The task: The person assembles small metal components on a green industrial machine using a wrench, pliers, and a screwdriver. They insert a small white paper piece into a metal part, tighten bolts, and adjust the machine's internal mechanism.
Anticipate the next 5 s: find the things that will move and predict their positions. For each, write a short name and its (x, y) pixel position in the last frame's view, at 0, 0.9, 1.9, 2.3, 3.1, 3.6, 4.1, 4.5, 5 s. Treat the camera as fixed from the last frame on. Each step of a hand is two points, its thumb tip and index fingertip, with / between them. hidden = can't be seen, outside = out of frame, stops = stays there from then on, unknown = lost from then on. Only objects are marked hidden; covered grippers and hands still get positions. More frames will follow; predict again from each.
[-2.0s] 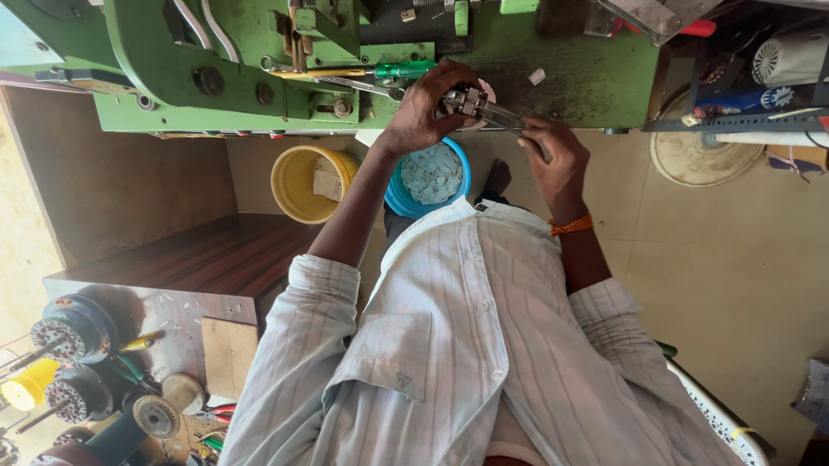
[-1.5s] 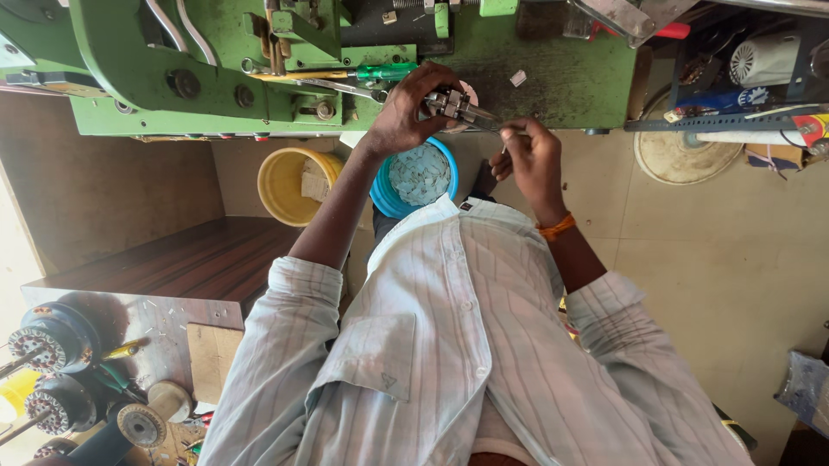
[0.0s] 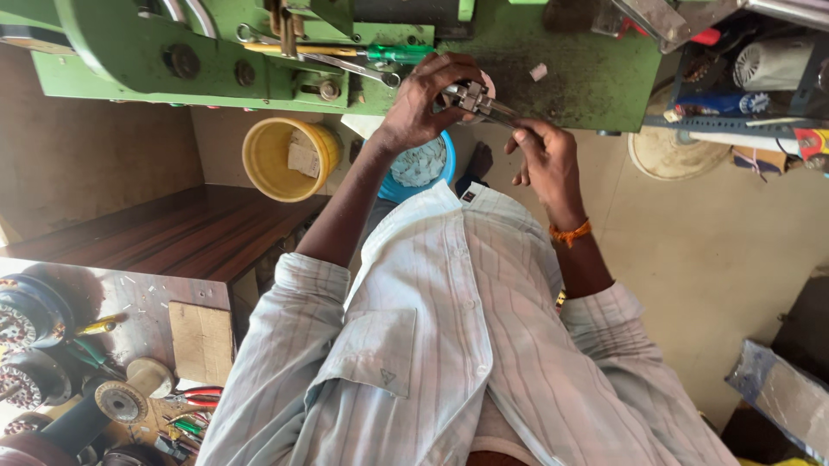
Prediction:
thin metal hex key: (503, 110) (512, 102) (514, 106) (571, 77) (559, 62) stops
red-handled paintbrush: (641, 26) (641, 26) (641, 26) (641, 26) (640, 37) outside (625, 41) outside outside
small metal block: outside outside outside outside hidden hidden (379, 102) (383, 118) (331, 165)
left hand: (470, 118)/(477, 78) (463, 124)/(476, 76) (472, 127)/(480, 84) (485, 127)/(491, 82) (396, 17)/outside (390, 23)/outside (376, 100)/(382, 90) (383, 111)/(389, 106) (336, 163)/(341, 155)
right hand: (519, 134)/(511, 128) (531, 121)/(533, 105) (529, 120)/(529, 114) (572, 88)/(591, 72) (654, 60)/(686, 38) outside outside outside outside

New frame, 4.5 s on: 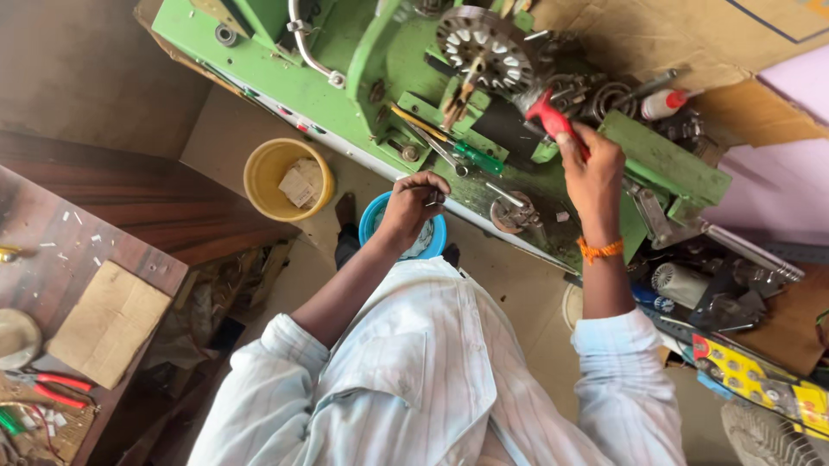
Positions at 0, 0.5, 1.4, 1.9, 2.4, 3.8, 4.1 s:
round metal fixture with shaft: (512, 211) (512, 211) (512, 211) (512, 211) (512, 211) (493, 223) (406, 226)
red-handled paintbrush: (541, 110) (539, 140) (558, 142) (507, 160) (543, 175) (525, 181) (523, 167)
small metal block: (434, 197) (365, 210) (429, 222) (474, 231) hidden hidden hidden
left hand: (432, 191)/(442, 190) (367, 210)/(377, 207) (486, 219)/(489, 203) (483, 235)/(488, 224) (432, 226)/(432, 220) (491, 236)/(503, 211) (397, 241)/(414, 211)
right hand: (573, 135)/(575, 125) (560, 151)/(562, 145) (580, 176)/(593, 157) (544, 188)/(533, 162) (572, 203)/(578, 186) (523, 219)/(536, 186) (506, 213)/(522, 174)

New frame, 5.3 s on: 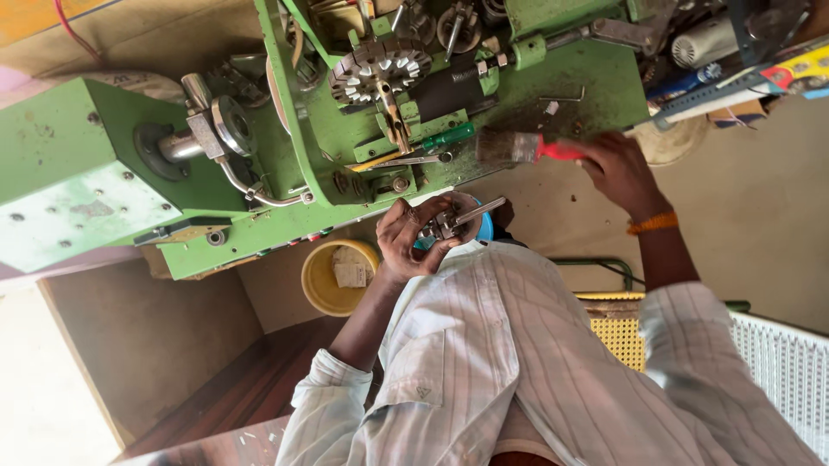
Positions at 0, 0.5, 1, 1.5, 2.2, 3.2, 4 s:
round metal fixture with shaft: (447, 223) (513, 145) (375, 80) (284, 37) (245, 115) (245, 115) (252, 111)
red-handled paintbrush: (536, 148) (547, 116) stops
left hand: (463, 240)/(441, 203) (513, 179)/(482, 125) (313, 220)/(345, 206) (345, 256)/(336, 252) (348, 280)/(303, 255) (346, 211)/(350, 204) (285, 118)/(291, 112)
right hand: (584, 160)/(570, 137) (583, 165)/(505, 115) unknown

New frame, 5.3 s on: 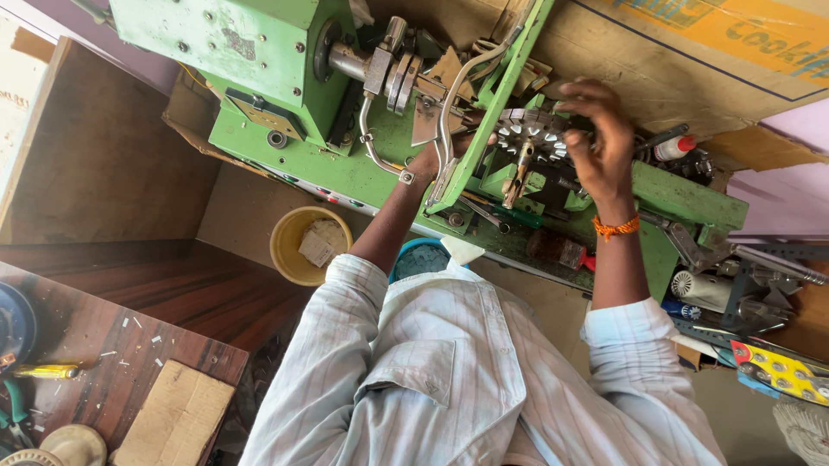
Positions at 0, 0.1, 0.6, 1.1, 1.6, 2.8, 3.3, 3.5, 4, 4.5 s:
slotted motor stator on shaft: (534, 133) (535, 130) (533, 127) (519, 122) (506, 111) (510, 110) (503, 116) stops
chrome lever handle: (780, 265) (780, 265) (780, 265) (780, 265) (780, 265) (780, 265) (780, 265) (780, 265) (616, 310) (677, 292)
left hand: (495, 140)/(491, 134) (492, 138)/(497, 126) (499, 140)/(486, 113) (462, 126)/(453, 99) (420, 119)/(432, 105) (449, 109)/(466, 110) (367, 112)/(408, 80) (361, 119)/(405, 83) (370, 112)/(410, 83) (503, 267)/(515, 251)
right hand: (564, 132)/(558, 107) (544, 134)/(540, 106) (540, 127)/(538, 106) (521, 120)/(519, 99) (518, 117)/(513, 95) (514, 112)/(509, 94) (607, 141)/(638, 98) (773, 257)/(773, 283) (707, 309)/(669, 317) (665, 306)/(665, 318)

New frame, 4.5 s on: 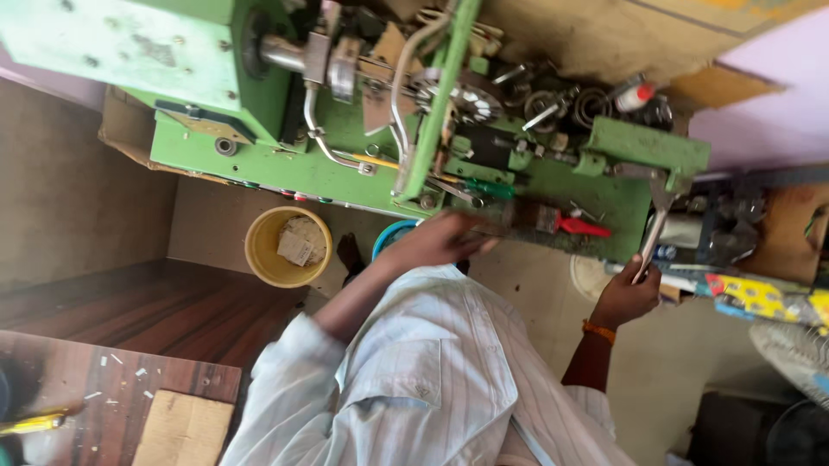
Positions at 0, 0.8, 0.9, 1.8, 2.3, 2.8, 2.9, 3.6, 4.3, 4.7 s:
chrome lever handle: (650, 245) (661, 250) (652, 248) hidden hidden (601, 264) stops
curved metal winding arm: (315, 132) (315, 132) (315, 132) (315, 132) (356, 93) (339, 108) (325, 111) stops
left hand: (481, 241)/(490, 224) (538, 143)/(543, 135) (529, 157)/(540, 139) (358, 178)/(338, 143) (395, 156)/(385, 92) (328, 115)/(339, 100) (337, 149)/(356, 146) (391, 247)/(401, 224) (345, 174)/(352, 145) (373, 248)/(381, 219)
right hand: (641, 253)/(643, 264) (634, 248)/(628, 272) (621, 251)/(621, 262) (628, 190)/(621, 188) (605, 226)/(599, 225) (584, 249)/(577, 248) (587, 250)/(575, 251) (437, 190)/(436, 186) unknown

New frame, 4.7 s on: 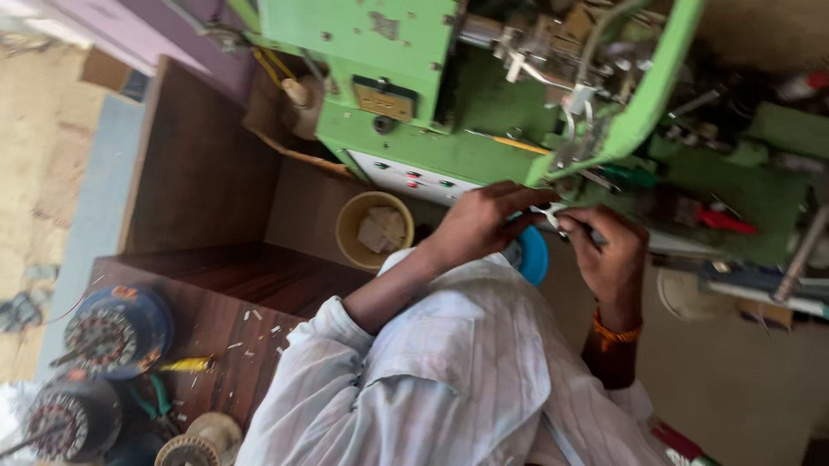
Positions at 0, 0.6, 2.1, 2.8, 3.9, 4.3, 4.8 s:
left hand: (539, 223)/(553, 193) (516, 150)/(516, 144) (500, 118)/(497, 110) (499, 128)/(492, 130) stops
right hand: (569, 221)/(572, 216) (627, 208)/(621, 208) (617, 205)/(614, 205) (629, 225)/(626, 226) (657, 234)/(651, 235) (668, 236)/(661, 237) (676, 239)/(668, 239)

